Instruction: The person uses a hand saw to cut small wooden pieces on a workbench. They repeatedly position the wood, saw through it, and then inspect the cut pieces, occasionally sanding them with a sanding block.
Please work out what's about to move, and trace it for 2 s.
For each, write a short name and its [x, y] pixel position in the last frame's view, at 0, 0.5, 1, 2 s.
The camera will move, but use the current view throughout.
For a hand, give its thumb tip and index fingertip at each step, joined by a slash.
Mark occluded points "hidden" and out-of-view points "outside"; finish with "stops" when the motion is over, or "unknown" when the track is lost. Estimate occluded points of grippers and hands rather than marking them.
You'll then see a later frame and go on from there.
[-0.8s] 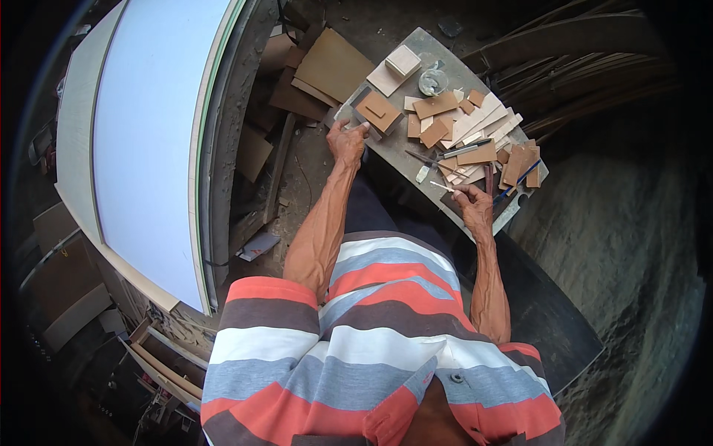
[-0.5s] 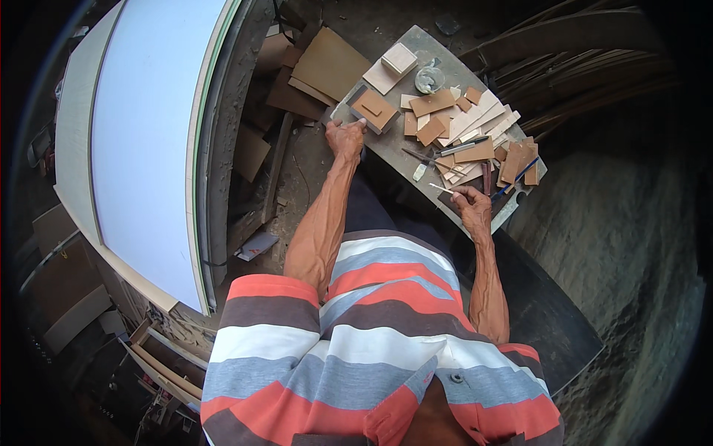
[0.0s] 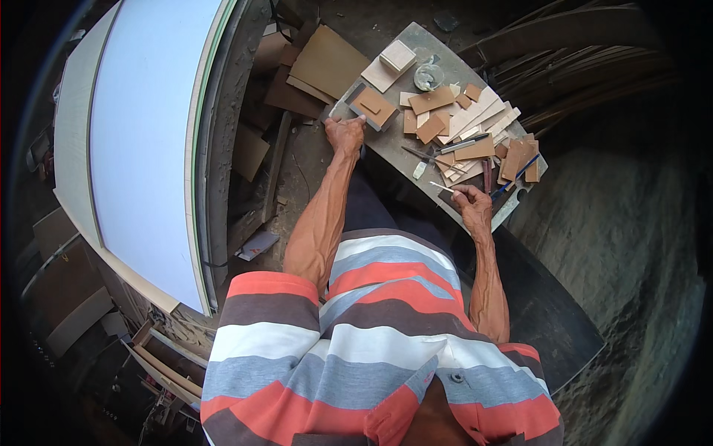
thin white glue applicator stick: [442, 187] [442, 187] [433, 178] [438, 103]
left hand: [364, 116]/[341, 117] [363, 116]/[341, 117] [364, 116]/[342, 117] [368, 119]/[356, 117]
right hand: [457, 194]/[453, 189] [456, 194]/[452, 190] [445, 183]/[443, 181] [450, 113]/[450, 114]

